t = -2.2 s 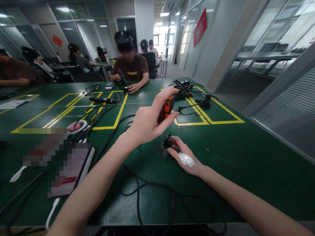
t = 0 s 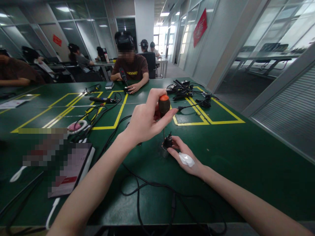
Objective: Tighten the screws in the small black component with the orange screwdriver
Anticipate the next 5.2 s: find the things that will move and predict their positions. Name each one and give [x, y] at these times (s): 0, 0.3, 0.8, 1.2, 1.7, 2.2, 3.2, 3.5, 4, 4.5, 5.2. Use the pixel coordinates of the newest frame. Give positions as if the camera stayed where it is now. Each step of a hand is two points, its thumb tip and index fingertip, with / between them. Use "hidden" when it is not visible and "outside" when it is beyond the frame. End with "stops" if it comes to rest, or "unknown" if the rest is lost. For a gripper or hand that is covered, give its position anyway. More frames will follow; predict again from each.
left hand: [176, 113]/[168, 100] [173, 112]/[170, 95] [170, 111]/[175, 95] [174, 111]/[178, 97] [176, 113]/[177, 100] [171, 112]/[180, 95] [176, 112]/[176, 100] [174, 112]/[171, 99] [173, 112]/[175, 95] [169, 109]/[174, 96] [175, 111]/[168, 99]

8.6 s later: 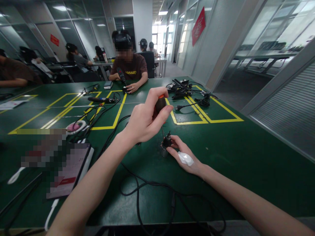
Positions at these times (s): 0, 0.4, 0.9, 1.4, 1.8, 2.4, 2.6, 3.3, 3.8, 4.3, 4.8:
orange and black screwdriver: [160, 108] [161, 108] [163, 108] [163, 108] [163, 109] [160, 109] [158, 109] [161, 109] [164, 110] [166, 110] [170, 109]
left hand: [171, 109]/[168, 98] [167, 106]/[168, 98] [171, 108]/[170, 98] [168, 107]/[170, 96] [172, 108]/[169, 96] [172, 108]/[165, 100] [168, 106]/[168, 95] [173, 109]/[169, 101] [175, 111]/[174, 98] [172, 111]/[175, 96] [177, 118]/[184, 89]

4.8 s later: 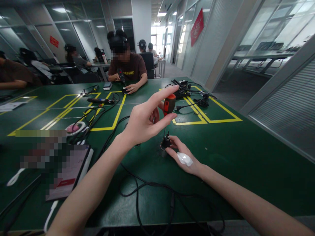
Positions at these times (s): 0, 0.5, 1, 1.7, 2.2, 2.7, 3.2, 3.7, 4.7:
orange and black screwdriver: [168, 109] [168, 110] [166, 110] [163, 113] [168, 115] [170, 115] [164, 113] [163, 110] [164, 110]
small black component: [165, 144] [165, 144] [165, 143] [165, 143] [166, 144] [168, 149] [169, 149] [167, 147] [166, 147]
left hand: [175, 118]/[181, 91] [171, 119]/[181, 91] [173, 119]/[176, 93] [172, 122]/[176, 92] [174, 126]/[179, 94] [171, 128]/[182, 96] [166, 125]/[177, 94] [167, 125]/[174, 90] [164, 122]/[176, 93]
right hand: [165, 148]/[162, 140] [165, 148]/[162, 140] [165, 149]/[162, 140] [164, 148]/[162, 141] [165, 150]/[162, 142] [166, 152]/[163, 145] stops

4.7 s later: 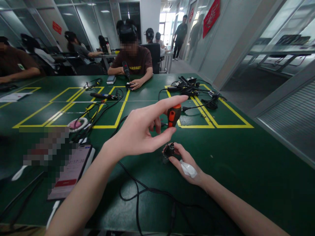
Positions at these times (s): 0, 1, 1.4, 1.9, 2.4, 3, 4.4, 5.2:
left hand: [171, 131]/[189, 101] [170, 129]/[191, 102] [173, 130]/[190, 104] [174, 129]/[190, 105] [174, 128]/[191, 106] [171, 125]/[193, 106] [177, 127]/[183, 107] [174, 128]/[176, 112]

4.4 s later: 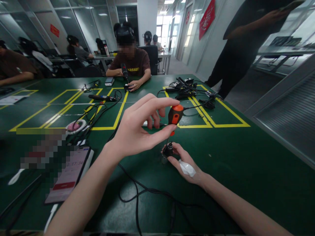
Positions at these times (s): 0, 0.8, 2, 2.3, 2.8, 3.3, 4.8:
left hand: [174, 127]/[179, 107] [171, 128]/[172, 112] [169, 125]/[178, 110] [166, 124]/[178, 109] [171, 125]/[179, 108] [167, 124]/[182, 108] [171, 132]/[179, 105]

